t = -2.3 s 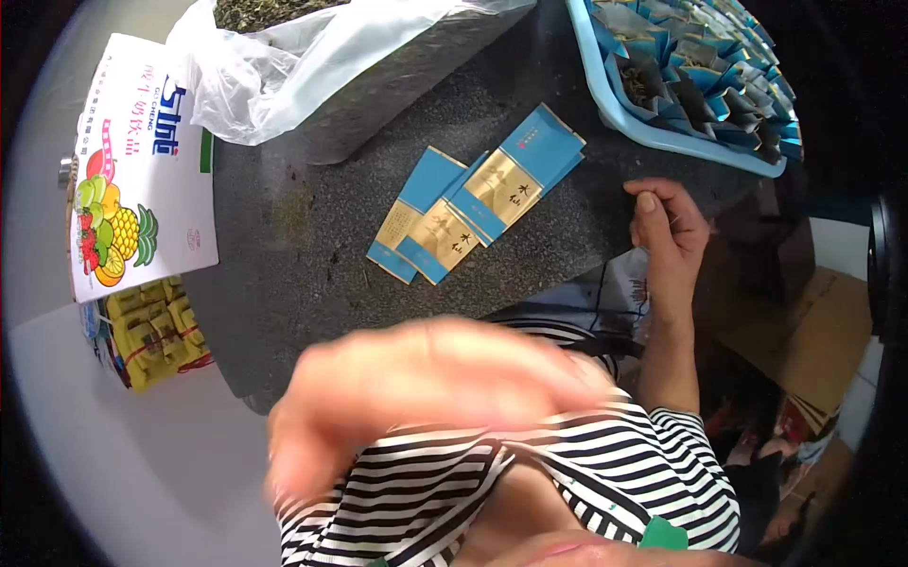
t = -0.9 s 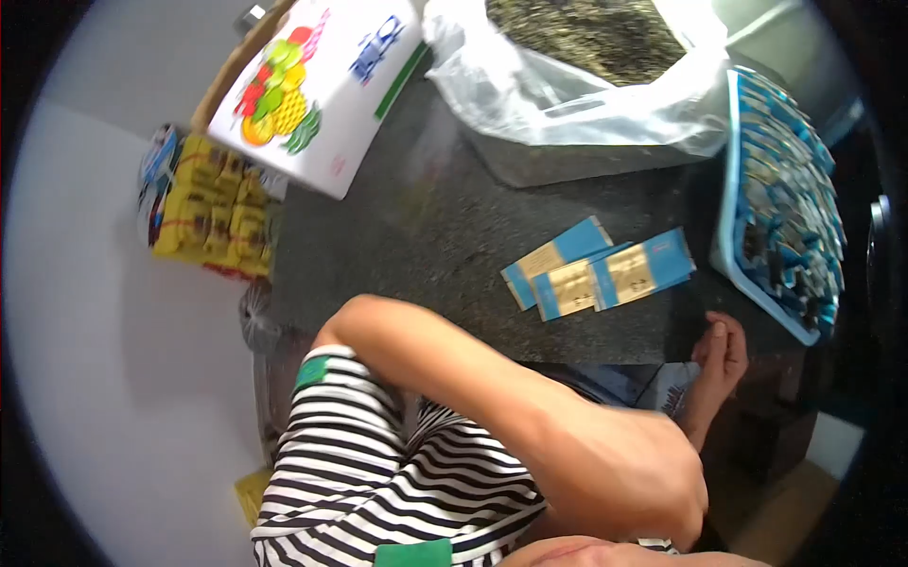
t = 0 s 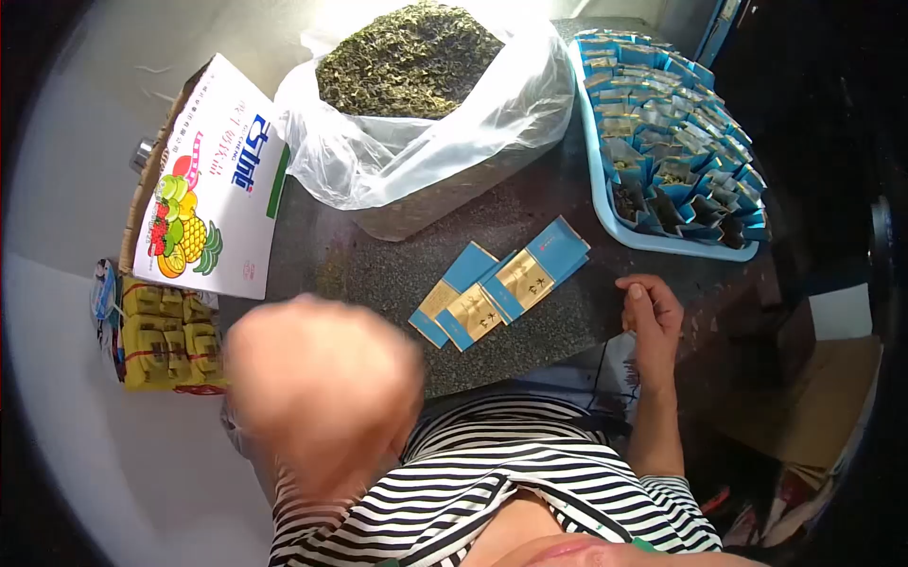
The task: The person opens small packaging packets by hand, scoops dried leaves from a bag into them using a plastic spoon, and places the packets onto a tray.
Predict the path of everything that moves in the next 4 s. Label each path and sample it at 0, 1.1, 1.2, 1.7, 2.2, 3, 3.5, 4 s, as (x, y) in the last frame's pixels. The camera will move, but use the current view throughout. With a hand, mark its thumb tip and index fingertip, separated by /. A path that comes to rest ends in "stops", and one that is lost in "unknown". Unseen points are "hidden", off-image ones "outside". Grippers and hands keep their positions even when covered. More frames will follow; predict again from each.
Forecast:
clear plastic spoon: hidden (619, 308) (620, 305) (614, 290) (540, 164) (376, 45) hidden hidden
blue and gold packet: (535, 269) (539, 245) (532, 247) (504, 289) (484, 172) (390, 78) stops
left hand: (336, 445)/(326, 443) (523, 258)/(527, 246) (514, 257)/(523, 244) (485, 286)/(495, 262) (496, 224)/(458, 134) (394, 89)/(374, 73) stops
right hand: (632, 285)/(618, 283) (662, 285)/(629, 291) (660, 285)/(630, 292) (677, 264)/(646, 281) (563, 126)/(541, 154) (380, 20)/(393, 40) (418, 54)/(428, 48) (418, 29)/(415, 43)

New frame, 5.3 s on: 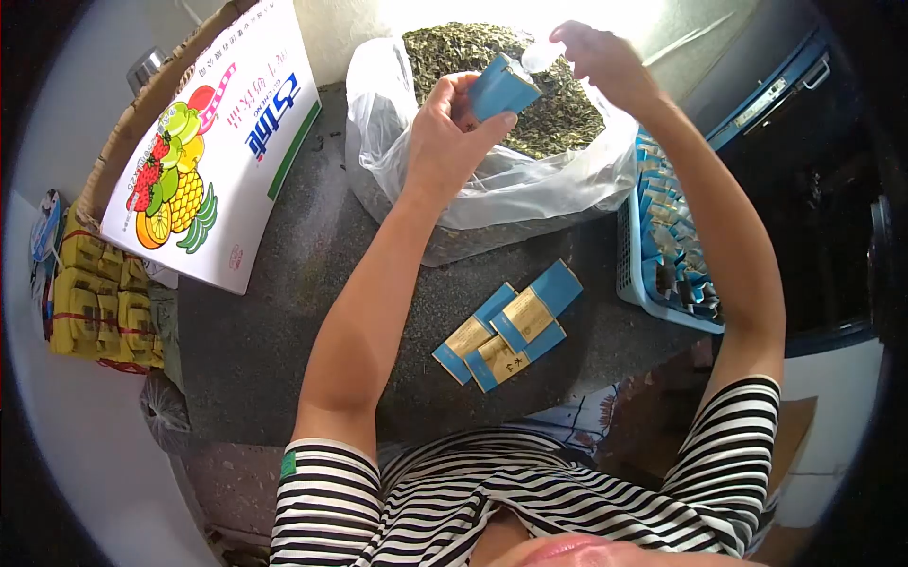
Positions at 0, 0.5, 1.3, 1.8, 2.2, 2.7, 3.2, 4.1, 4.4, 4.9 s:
clear plastic spoon: (545, 54) (537, 58) (519, 68) (632, 103) (704, 139) (772, 388) (705, 338) hidden hidden (615, 326)
blue and gold packet: (498, 92) (498, 93) (496, 92) (496, 92) (593, 66) (740, 342) (711, 299) hidden hidden hidden
left hand: (509, 118)/(483, 87) (510, 119)/(482, 86) (511, 118)/(482, 87) (514, 118)/(477, 85) (500, 99)/(480, 77) (502, 61)/(517, 57) (507, 60)/(511, 43) (538, 174)/(562, 161) (487, 271)/(516, 232) (501, 337)/(502, 301)
right hand: (559, 45)/(549, 39) (518, 75)/(509, 79) (533, 56)/(521, 54) (496, 60)/(512, 58) (656, 54)/(649, 60) (756, 366)/(766, 361) (712, 331)/(714, 320) (638, 324)/(663, 285) (569, 255)/(574, 228) (590, 307)/(590, 287)

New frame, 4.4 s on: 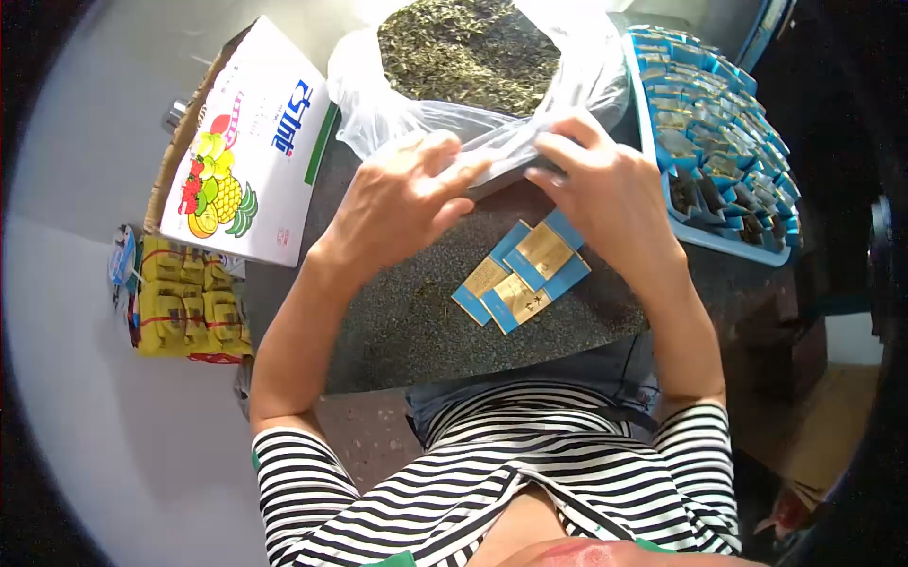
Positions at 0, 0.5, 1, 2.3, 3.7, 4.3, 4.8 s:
clear plastic spoon: hidden (627, 253) hidden (609, 258) (581, 289) (591, 17) (491, 13)
blue and gold packet: (546, 248) (546, 248) (525, 265) (492, 287) (533, 306) (545, 53) (462, 60)
left hand: (463, 204)/(480, 162) (489, 269)/(480, 232) (535, 304)/(514, 242) (459, 272)/(459, 274) (527, 331)/(526, 270) (549, 91)/(525, 25) (463, 71)/(439, 53)
right hand: (548, 176)/(544, 146) (596, 233)/(593, 211) (568, 261)/(567, 246) (658, 253)/(631, 251) (603, 258)/(582, 276) outside/(587, 11) outside

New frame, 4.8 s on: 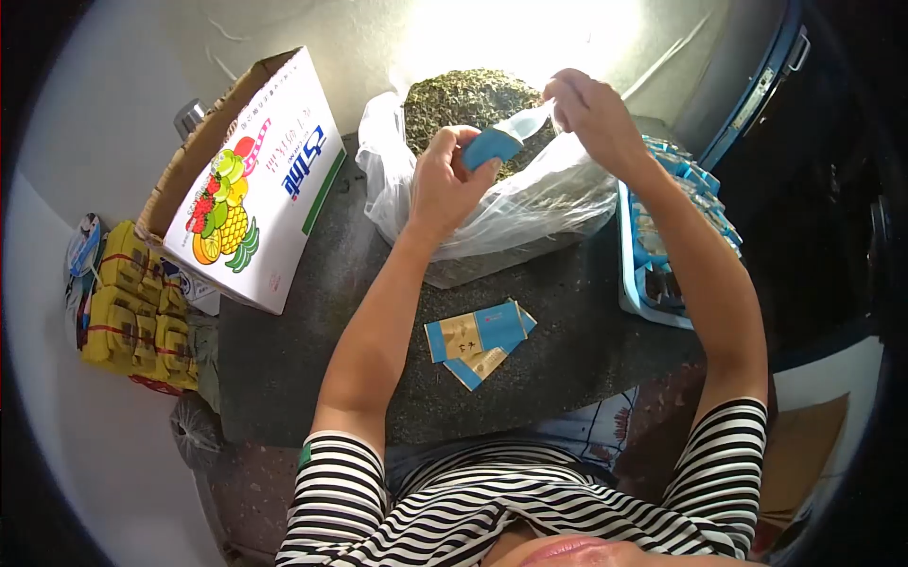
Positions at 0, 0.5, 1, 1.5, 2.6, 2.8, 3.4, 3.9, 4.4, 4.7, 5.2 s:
clear plastic spoon: (533, 119) (527, 154) (534, 121) (542, 85) (518, 97) (514, 99) (500, 110) hidden hidden hidden hidden
blue and gold packet: (488, 150) (483, 144) (479, 139) (481, 136) (479, 135) (479, 134) (483, 132) (472, 102) (691, 362) (747, 381) (735, 311)
left hand: (495, 164)/(475, 141) (492, 163)/(469, 137) (486, 160)/(464, 135) (488, 156)/(464, 131) (487, 154)/(465, 134) (487, 154)/(465, 133) (493, 153)/(470, 131) (473, 83)/(498, 97) (686, 386)/(688, 350) (683, 383)/(713, 355) (701, 340)/(731, 308)
right hand: (551, 88)/(549, 99) (526, 128)/(528, 132) (495, 108)/(492, 116) (556, 63)/(552, 73) (491, 108)/(485, 115) (524, 85)/(515, 92) (502, 96)/(495, 105) (617, 104)/(607, 96) (699, 387)/(712, 363) (761, 398)/(764, 397) (733, 326)/(737, 320)

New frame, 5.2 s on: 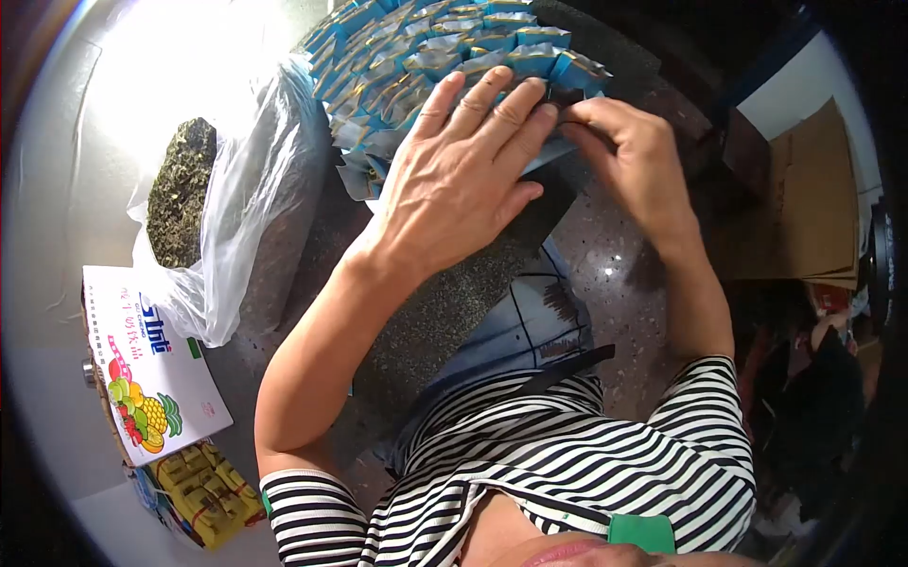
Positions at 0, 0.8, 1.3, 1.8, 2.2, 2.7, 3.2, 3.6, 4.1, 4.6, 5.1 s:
clear plastic spoon: hidden hidden (359, 389) (620, 138) (629, 100) (599, 119) (510, 316) (376, 521) hidden hidden hidden
left hand: (531, 189)/(544, 110) (330, 354)/(296, 329) (232, 553)/(230, 555) (179, 564)/outside (188, 566)/outside outside outside (224, 529)/(225, 533) (230, 565)/(247, 557) outside (400, 429)/(393, 418)
right hand: (578, 128)/(579, 114) (401, 403)/(376, 413) (355, 469)/(362, 398) (808, 258)/(785, 226) (812, 193)/(785, 185) (777, 174)/(753, 194) (485, 443)/(478, 469) outside (432, 430)/(407, 472) (422, 380)/(428, 423) (437, 243)/(395, 307)

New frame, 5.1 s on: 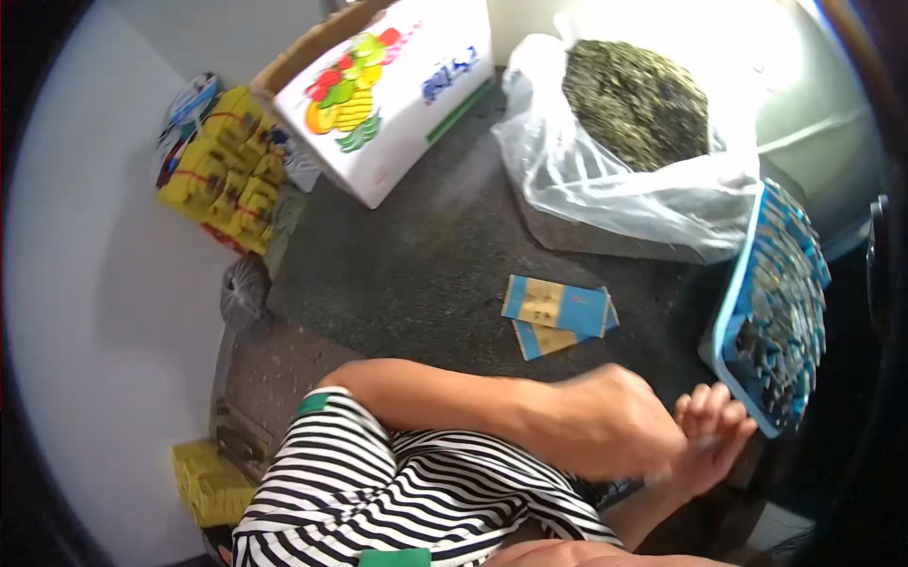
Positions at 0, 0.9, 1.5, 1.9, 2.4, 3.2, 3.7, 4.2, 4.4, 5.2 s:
clear plastic spoon: hidden (655, 377) (664, 273) (624, 277) (614, 285) (612, 288) (613, 289) (619, 322) (628, 337) (642, 140)
blue and gold packet: (555, 306) (575, 285) (561, 274) (566, 279) (564, 297) (568, 297) (569, 295) (577, 319) (569, 317) (577, 132)
left hand: (642, 467)/(634, 454) (572, 319)/(579, 263) (563, 317)/(571, 243) (562, 311)/(570, 244) (565, 317)/(567, 263) (571, 320)/(574, 267) (568, 312)/(571, 271) (573, 342)/(582, 301) (574, 344)/(585, 310) (576, 163)/(564, 100)
right hand: (755, 421)/(720, 417) (707, 374)/(677, 371) (726, 284)/(701, 276) (654, 263)/(638, 272) (628, 273)/(618, 287) (636, 267)/(619, 286) (642, 263)/(625, 286) (641, 310)/(628, 323) (656, 309)/(637, 325) (650, 113)/(646, 123)

